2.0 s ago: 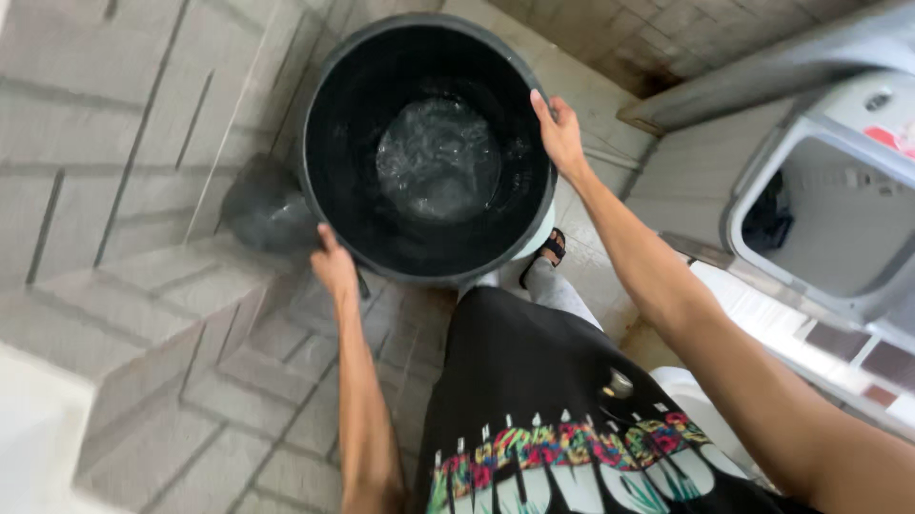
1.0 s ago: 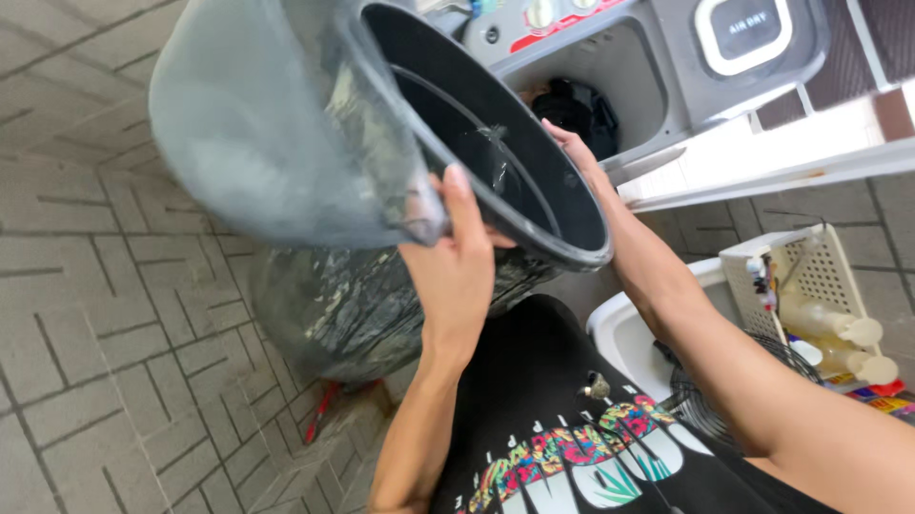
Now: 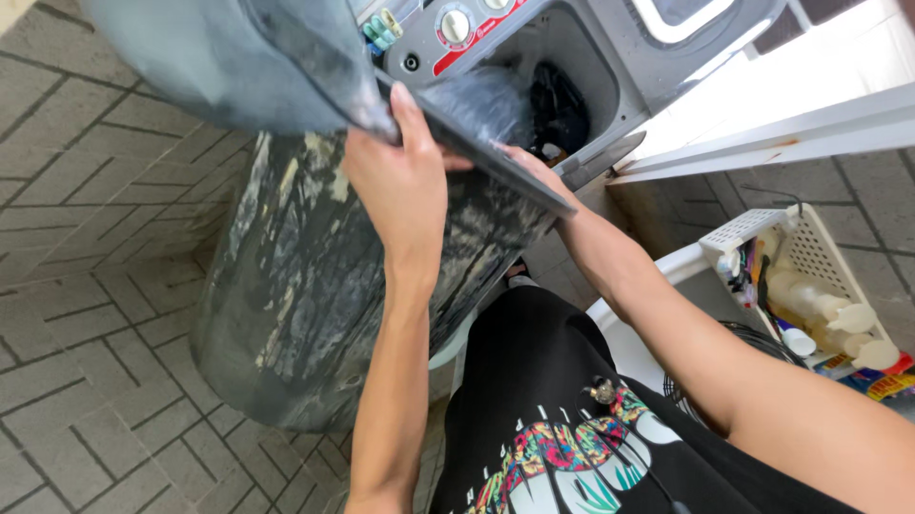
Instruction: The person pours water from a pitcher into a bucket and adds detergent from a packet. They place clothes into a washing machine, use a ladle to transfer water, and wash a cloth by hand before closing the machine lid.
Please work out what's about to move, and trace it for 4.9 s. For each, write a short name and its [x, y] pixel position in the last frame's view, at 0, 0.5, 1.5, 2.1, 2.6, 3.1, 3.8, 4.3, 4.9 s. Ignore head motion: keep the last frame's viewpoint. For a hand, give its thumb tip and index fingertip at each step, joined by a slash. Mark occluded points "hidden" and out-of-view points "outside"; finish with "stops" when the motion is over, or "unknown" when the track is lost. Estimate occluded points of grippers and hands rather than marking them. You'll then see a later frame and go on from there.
large black bucket: [357, 250] [359, 228] [323, 209] [278, 257] [305, 294] [281, 310] [314, 281] [307, 264] [312, 270]
dark plastic water dipper: [229, 57] [307, 10] hidden [256, 80] [153, 337] [306, 316] [345, 298] [357, 252] [361, 236]
left hand: [402, 90]/[430, 117] [439, 18]/[451, 31] outside [311, 175]/[323, 175] [176, 427]/[187, 420] [274, 400]/[249, 411] [317, 320]/[321, 329] [329, 279]/[335, 288] [350, 312]/[373, 313]
right hand: [510, 147]/[479, 143] [513, 138]/[485, 136] [491, 153]/[469, 157] [475, 169]/[453, 178] [415, 271]/[409, 258] [357, 277]/[347, 267] [346, 249]/[342, 241] [331, 229]/[326, 224] [281, 206]/[294, 198]

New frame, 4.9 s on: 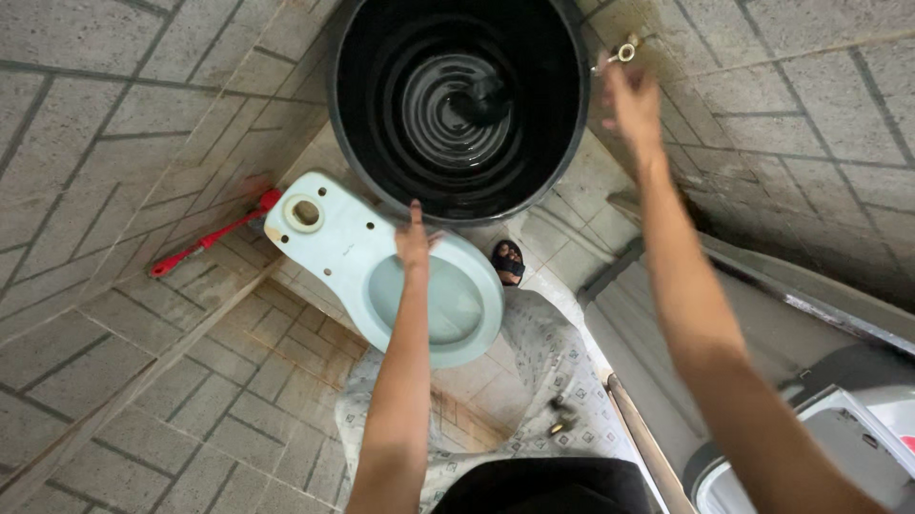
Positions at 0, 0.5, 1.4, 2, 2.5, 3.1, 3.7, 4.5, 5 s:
large black bucket: [457, 100] [467, 94] [462, 119] [494, 120] [493, 129] [511, 106] stops
metal faucet handle: [626, 53] [625, 48] hidden hidden hidden hidden [645, 59] stops
left hand: [416, 200]/[417, 221] [464, 208]/[439, 202] [459, 197]/[456, 199] [526, 221]/[528, 216] [499, 242]/[487, 239] [509, 297]/[488, 235] [752, 464]/[797, 429] [734, 432]/[744, 420] [797, 429]/[833, 427]
right hand: [605, 71]/[609, 80] [597, 91]/[642, 54] [606, 437]/[632, 419] [573, 319]/[596, 290] [611, 417]/[633, 398] [673, 463]/[707, 437] [855, 505]/[883, 504] outside outside/[905, 430]

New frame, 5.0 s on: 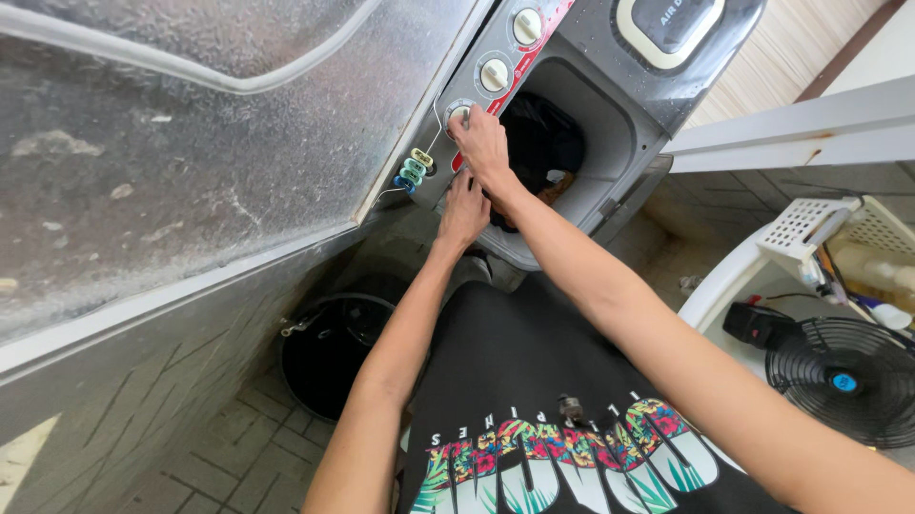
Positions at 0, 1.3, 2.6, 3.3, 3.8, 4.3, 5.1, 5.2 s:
bunch of dark clothes: [540, 143] [540, 143] [527, 151] [507, 144] [510, 142] [505, 139] [519, 143] [518, 147]
left hand: [484, 198]/[479, 172] [556, 221]/[530, 185] [521, 157]/[491, 132] [565, 162]/[529, 122] [547, 155]/[521, 116] [518, 189]/[502, 136] [517, 134]/[474, 114] [514, 136]/[477, 114]
right hand: [456, 115]/[469, 124] [746, 214]/[731, 156] [603, 60]/[616, 45] [597, 55]/[614, 41] [601, 54]/[617, 41] [595, 58]/[613, 48] stops

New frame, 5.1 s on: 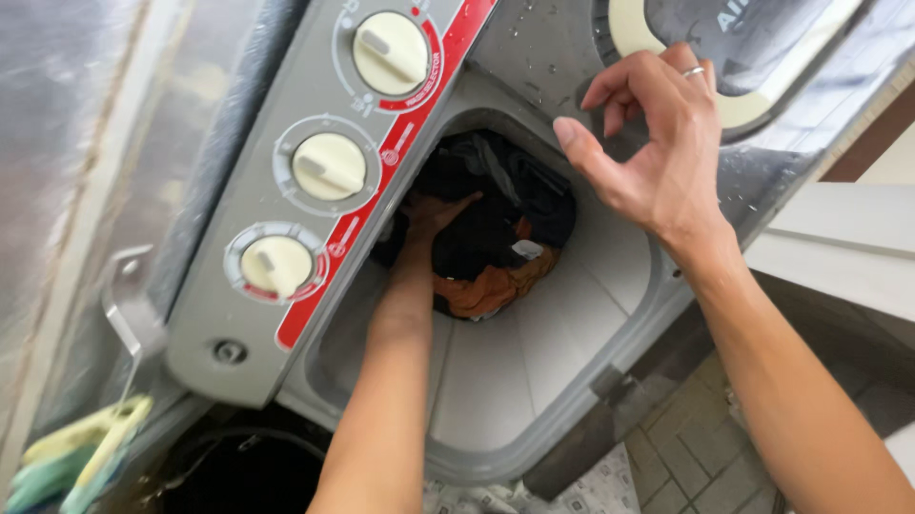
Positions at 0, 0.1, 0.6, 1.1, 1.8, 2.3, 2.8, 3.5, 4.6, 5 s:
bunch of dark clothes: [486, 207] [486, 211] [453, 209] [455, 207] [456, 201] [454, 238] stops
orange garment: [493, 286] [493, 286] [535, 259] [531, 276] stops
left hand: [481, 198]/[421, 167] [476, 199]/[427, 166] [516, 282]/[523, 245] [530, 279]/[525, 236] [490, 199]/[465, 174] [497, 278]/[465, 229] [456, 416]/[393, 379] [415, 404]/[368, 389] [472, 367]/[460, 362] [486, 314]/[471, 286]
right hand: [573, 133]/[606, 118] [572, 132]/[609, 120] [576, 115]/[603, 112] [575, 119]/[609, 114] [574, 118]/[603, 107] [594, 428]/[589, 366] [616, 392]/[601, 342] [608, 408]/[599, 363] [626, 339]/[629, 326] [622, 171]/[625, 149]

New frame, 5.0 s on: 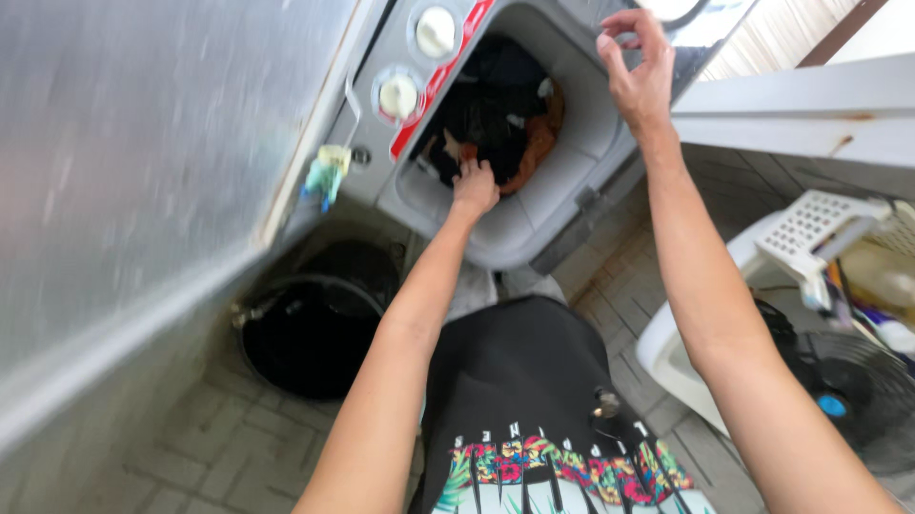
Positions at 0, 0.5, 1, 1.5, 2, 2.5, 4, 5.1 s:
bunch of dark clothes: [489, 111] [492, 102] [477, 99] [473, 97] [484, 130] [489, 127] [506, 91] [503, 439]
orange garment: [536, 147] [536, 147] [532, 132] [533, 130] [431, 121] stops
left hand: [496, 187]/[484, 166] [525, 112]/[516, 54] [499, 162]/[498, 155] [517, 140]/[505, 122] [450, 108]/[413, 94] [481, 153]/[474, 144] [447, 88]/[472, 81] [481, 132]/[469, 135]
right hand: [605, 37]/[607, 24] [599, 27]/[606, 32] [602, 20]/[608, 28] [602, 24]/[609, 35] [601, 26]/[609, 43] stops

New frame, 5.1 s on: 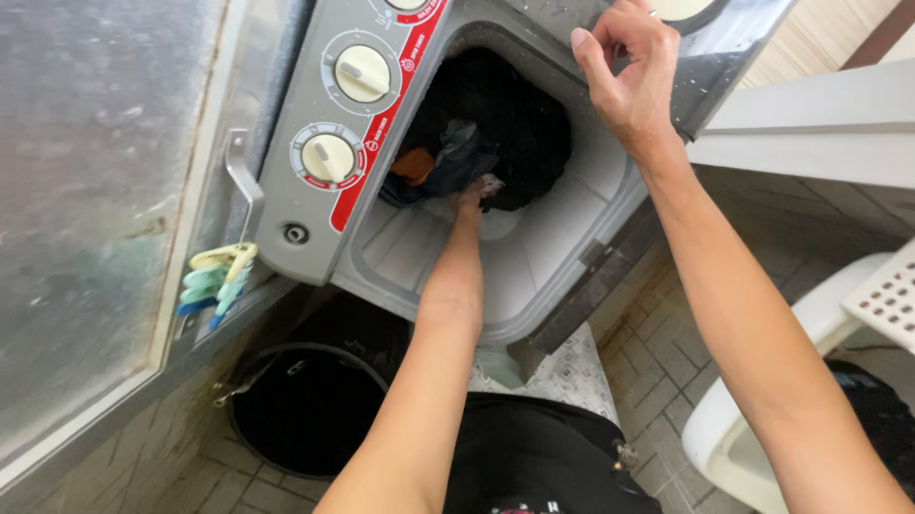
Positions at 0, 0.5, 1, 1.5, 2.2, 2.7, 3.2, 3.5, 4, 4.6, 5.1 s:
white and red knitted cloth: [489, 186] [474, 214] [485, 205] [519, 174] [490, 211] [475, 161] [444, 130] [430, 175] [441, 205] [551, 507] hidden
left hand: [480, 166]/[469, 169] [459, 181]/[464, 191] [405, 191]/[424, 212] [556, 195]/[415, 118] [498, 187]/[478, 201] [491, 152]/[462, 170] [443, 107]/[434, 135] [334, 170]/[356, 104] [404, 280]/[375, 209] [458, 241]/[460, 201] [508, 122]/[590, 108]
right hand: [585, 39]/[604, 64] [553, 143]/[549, 149] [580, 169]/[496, 161] [571, 132]/[493, 117] [525, 166]/[480, 167] [526, 125]/[490, 141] [499, 95]/[455, 110] [589, 93]/[453, 135] [517, 141]/[492, 100] unknown

